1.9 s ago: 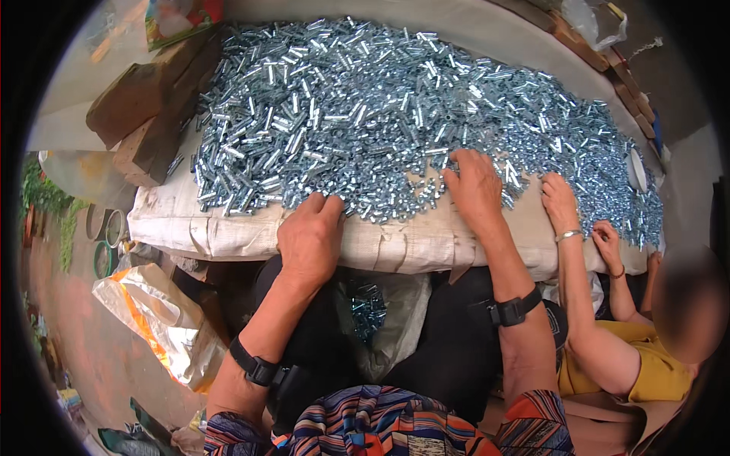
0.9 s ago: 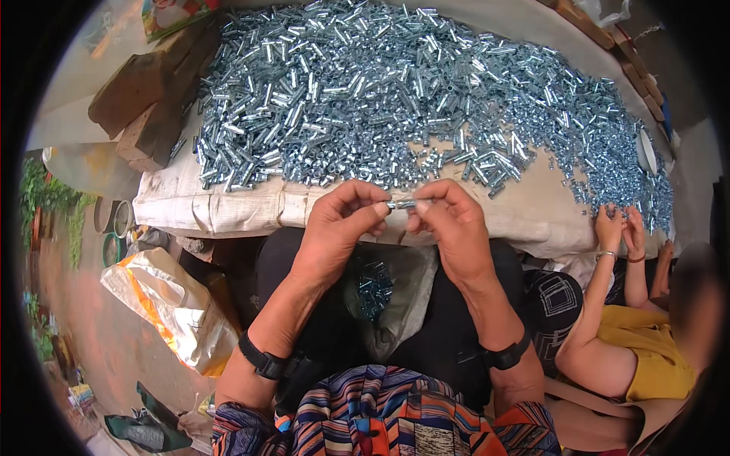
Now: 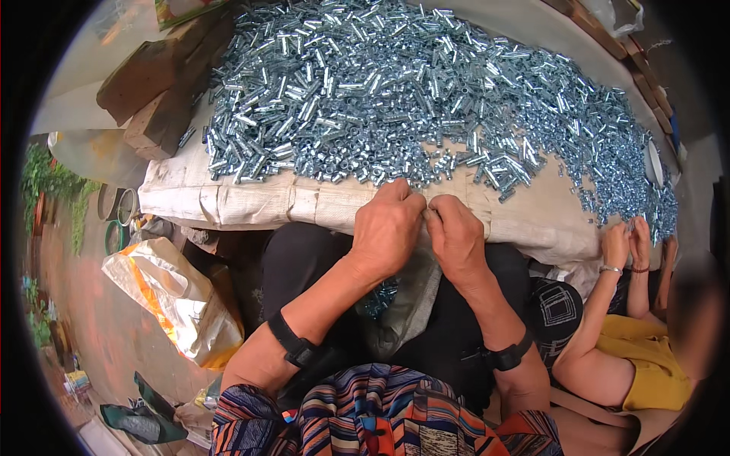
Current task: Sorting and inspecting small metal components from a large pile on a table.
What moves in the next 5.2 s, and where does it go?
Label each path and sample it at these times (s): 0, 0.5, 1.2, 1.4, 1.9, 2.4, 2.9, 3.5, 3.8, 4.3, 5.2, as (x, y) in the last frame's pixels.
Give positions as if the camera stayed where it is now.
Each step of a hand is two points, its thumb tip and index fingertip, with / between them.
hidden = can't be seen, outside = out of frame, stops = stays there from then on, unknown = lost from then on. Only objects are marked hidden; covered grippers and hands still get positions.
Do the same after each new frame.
silver metal anchor sleeve: (428, 206) (442, 217) hidden hidden hidden hidden hidden hidden hidden hidden hidden
silver metal anchor sleeve: hidden hidden (467, 162) (453, 182) (435, 211) (438, 216) (443, 220) (441, 210) (449, 205) hidden hidden
small silver cone nut: hidden hidden (364, 178) (393, 194) (424, 211) (427, 215) hidden hidden hidden hidden hidden
silver metal anchor sleeve: hidden hidden hidden hidden hidden hidden hidden hidden hidden (482, 174) (469, 191)
left hand: (414, 213)/(414, 212) (357, 187)/(347, 182) (361, 184)/(357, 178) (387, 198)/(389, 192) (416, 208)/(421, 206) (419, 212)/(424, 210) (426, 222)/(430, 216) (414, 211)/(414, 206) (366, 191)/(363, 184) (375, 189)/(363, 183) (399, 177)/(399, 166)
right hand: (432, 214)/(438, 210) (441, 215)/(450, 213) (462, 166)/(462, 153) (450, 192)/(448, 170) (452, 206)/(450, 204) (455, 216)/(452, 214) (459, 219)/(456, 218) (440, 210)/(450, 207) (438, 207)/(450, 206) (482, 181)/(488, 175) (478, 197)/(476, 185)

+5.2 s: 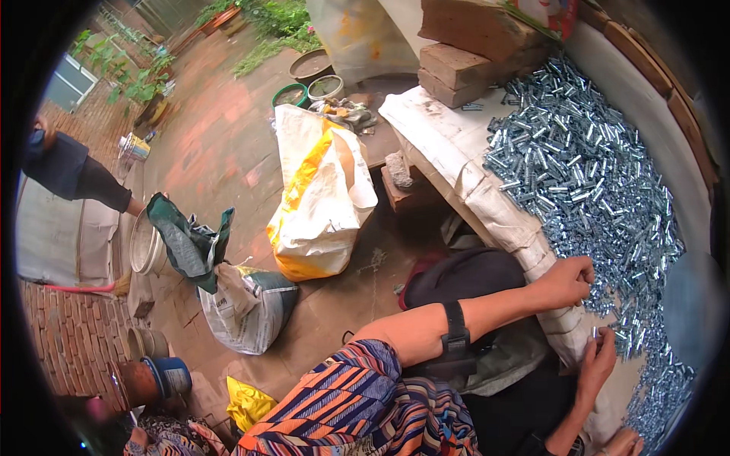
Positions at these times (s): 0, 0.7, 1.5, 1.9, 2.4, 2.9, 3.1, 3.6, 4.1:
silver metal anchor sleeve: hidden hidden (609, 335) (609, 335) (609, 335) (609, 335) (609, 335) (605, 324) (592, 341)
left hand: (583, 289)/(587, 282) (590, 300)/(596, 300) (583, 319)/(583, 320) (581, 325)/(581, 326) (576, 327)/(577, 325) (567, 299)/(569, 295) (566, 290)/(567, 283) stops
right hand: (596, 341)/(601, 333) (609, 343)/(612, 330) (592, 339)/(592, 337) (591, 342)/(589, 340) (588, 336)/(585, 338) (577, 325)/(582, 330) (578, 340)/(581, 345) (598, 331)/(603, 337) (585, 344)/(590, 345)

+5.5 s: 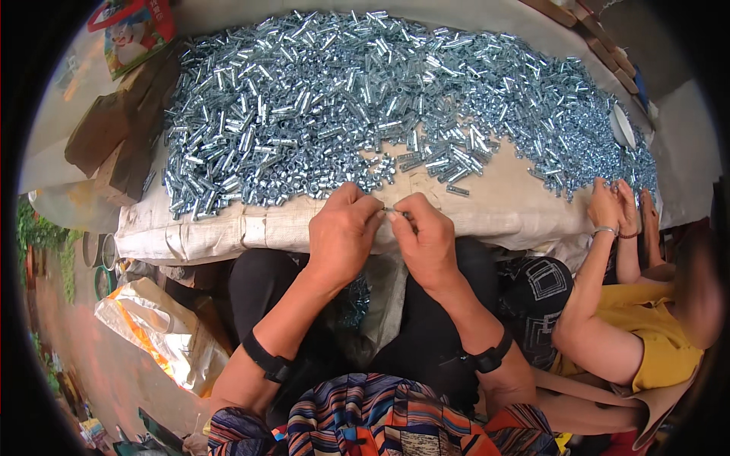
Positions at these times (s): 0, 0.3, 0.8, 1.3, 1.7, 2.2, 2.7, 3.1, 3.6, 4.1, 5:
silver metal anchor sleeve: (394, 211) (371, 206) hidden hidden hidden hidden hidden hidden hidden hidden hidden
silver metal anchor sleeve: hidden hidden hidden hidden (393, 198) (379, 220) (385, 226) (392, 218) (373, 214) hidden hidden
small silver cone nut: hidden hidden hidden hidden (353, 198) (369, 220) (377, 227) hidden hidden hidden hidden
left hand: (377, 218)/(376, 214) (361, 216)/(357, 214) (334, 207)/(328, 202) (355, 201)/(348, 195) (348, 203)/(351, 199) (362, 221)/(368, 216) (368, 224)/(374, 222) (378, 225)/(376, 223) (359, 224)/(356, 216) (274, 218)/(257, 191) (303, 209)/(286, 166)
right hand: (393, 217)/(401, 213) (378, 209)/(386, 205) (402, 200)/(408, 199) (414, 162)/(414, 158) (396, 205)/(394, 199) (387, 226)/(383, 218) (396, 227)/(390, 225) (396, 220)/(398, 221) (381, 215)/(390, 215) (389, 227)/(397, 205) (360, 209)/(381, 164)

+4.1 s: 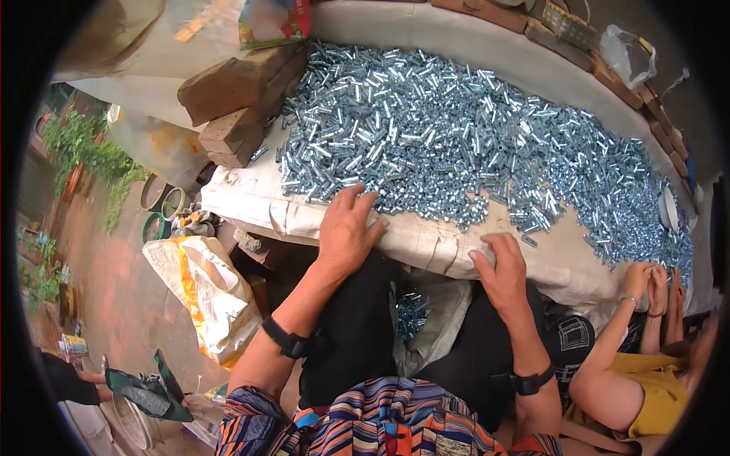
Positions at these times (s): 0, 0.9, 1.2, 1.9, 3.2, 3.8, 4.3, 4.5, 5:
left hand: (380, 223)/(372, 196) (402, 224)/(398, 184) (402, 221)/(398, 180) (408, 214)/(408, 176) (404, 217)/(406, 180) (406, 217)/(399, 167) (401, 216)/(395, 167) (394, 215)/(388, 167) (394, 214)/(387, 165)
right hand: (471, 256)/(481, 240) (448, 237)/(472, 205) (427, 230)/(460, 193) (415, 215)/(440, 175) (412, 216)/(436, 179) (414, 218)/(438, 180) (410, 215)/(437, 178) stops

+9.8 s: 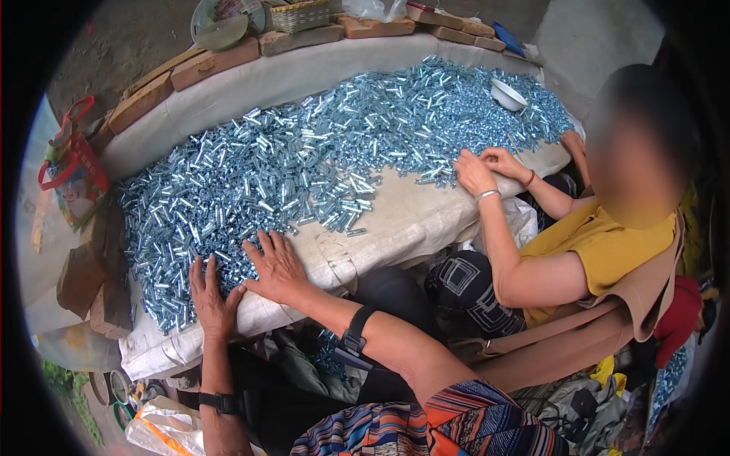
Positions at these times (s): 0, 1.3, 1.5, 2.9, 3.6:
left hand: (241, 288)/(209, 258) (253, 282)/(218, 253) stops
right hand: (246, 282)/(249, 240) (262, 276)/(258, 236) (263, 275)/(259, 235) (268, 266)/(263, 229) (266, 266)/(262, 229)

